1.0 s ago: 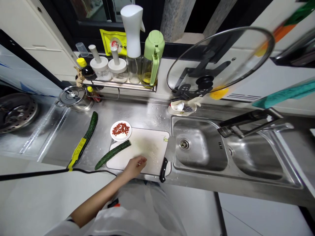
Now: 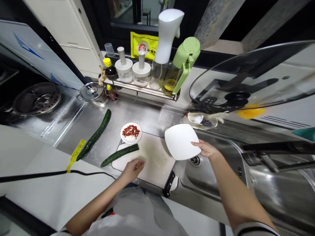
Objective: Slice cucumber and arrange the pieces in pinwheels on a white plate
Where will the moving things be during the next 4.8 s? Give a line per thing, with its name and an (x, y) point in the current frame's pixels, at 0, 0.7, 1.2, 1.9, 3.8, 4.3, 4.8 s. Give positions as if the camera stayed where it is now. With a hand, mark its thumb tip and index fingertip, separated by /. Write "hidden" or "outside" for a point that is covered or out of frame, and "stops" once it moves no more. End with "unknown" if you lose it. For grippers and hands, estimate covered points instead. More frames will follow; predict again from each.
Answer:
white square plate: (182, 142) (167, 129) stops
left hand: (144, 165)/(144, 164) (148, 161)/(148, 161) (148, 160)/(148, 160) (145, 162)/(146, 162) (135, 154)/(136, 152) (136, 154)/(138, 151) (132, 152)/(130, 145)
right hand: (191, 144)/(189, 140) (172, 134)/(174, 131) (170, 134)/(175, 135) (158, 115)/(159, 116) unknown

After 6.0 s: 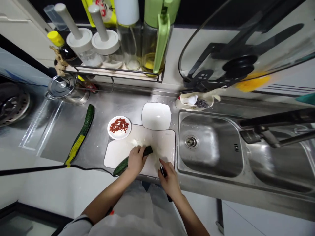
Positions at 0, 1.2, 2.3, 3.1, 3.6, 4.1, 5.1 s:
black-handled kitchen knife: (158, 164) (157, 161) (158, 161) (157, 159) (156, 157) (155, 155) (153, 150)
left hand: (147, 156)/(147, 147) (150, 155)/(154, 152) stops
right hand: (161, 170)/(160, 159) (169, 184)/(160, 171) (170, 185)/(160, 173) (168, 179)/(159, 172) (167, 176)/(159, 172) (164, 172)/(158, 168) (160, 166)/(155, 162)

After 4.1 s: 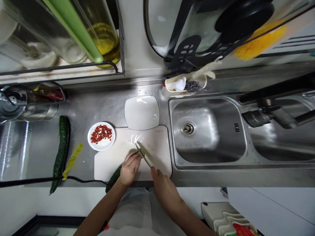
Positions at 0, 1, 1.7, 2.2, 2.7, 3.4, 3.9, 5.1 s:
black-handled kitchen knife: (146, 159) (143, 153) (150, 161) (150, 166) (150, 166) (148, 164) (146, 160) (146, 153)
right hand: (159, 177)/(152, 172) (154, 170)/(149, 165) (164, 185)/(156, 175) (166, 190)/(156, 180) (166, 188)/(156, 180) (162, 183)/(154, 178) (159, 179)/(152, 174) (156, 170)/(150, 164)

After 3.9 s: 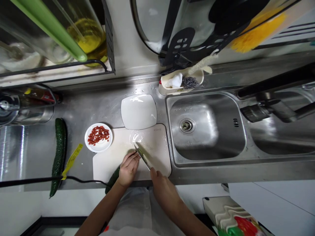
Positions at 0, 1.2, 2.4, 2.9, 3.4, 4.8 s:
black-handled kitchen knife: (145, 160) (144, 153) (153, 162) (157, 163) (150, 158) (148, 166)
thin cucumber slice: hidden hidden (148, 151) (151, 144) stops
left hand: (138, 161)/(142, 157) (138, 161)/(142, 156) (136, 163)/(137, 159) (148, 153)/(152, 147) (138, 159)/(141, 155) (138, 160)/(142, 157)
right hand: (158, 179)/(151, 173) (155, 169)/(149, 163) (166, 180)/(158, 165) (171, 180)/(161, 164) (161, 178)/(155, 168) (164, 187)/(154, 174)

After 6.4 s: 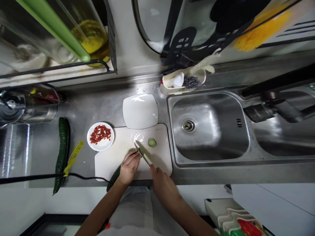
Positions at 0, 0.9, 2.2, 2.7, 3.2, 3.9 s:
black-handled kitchen knife: (146, 157) (145, 153) (150, 167) (149, 166) (147, 162) (144, 155)
right hand: (157, 175)/(151, 168) (154, 168)/(149, 163) (165, 187)/(157, 180) (164, 184)/(155, 179) (161, 181)/(153, 176) (155, 172)/(150, 167)

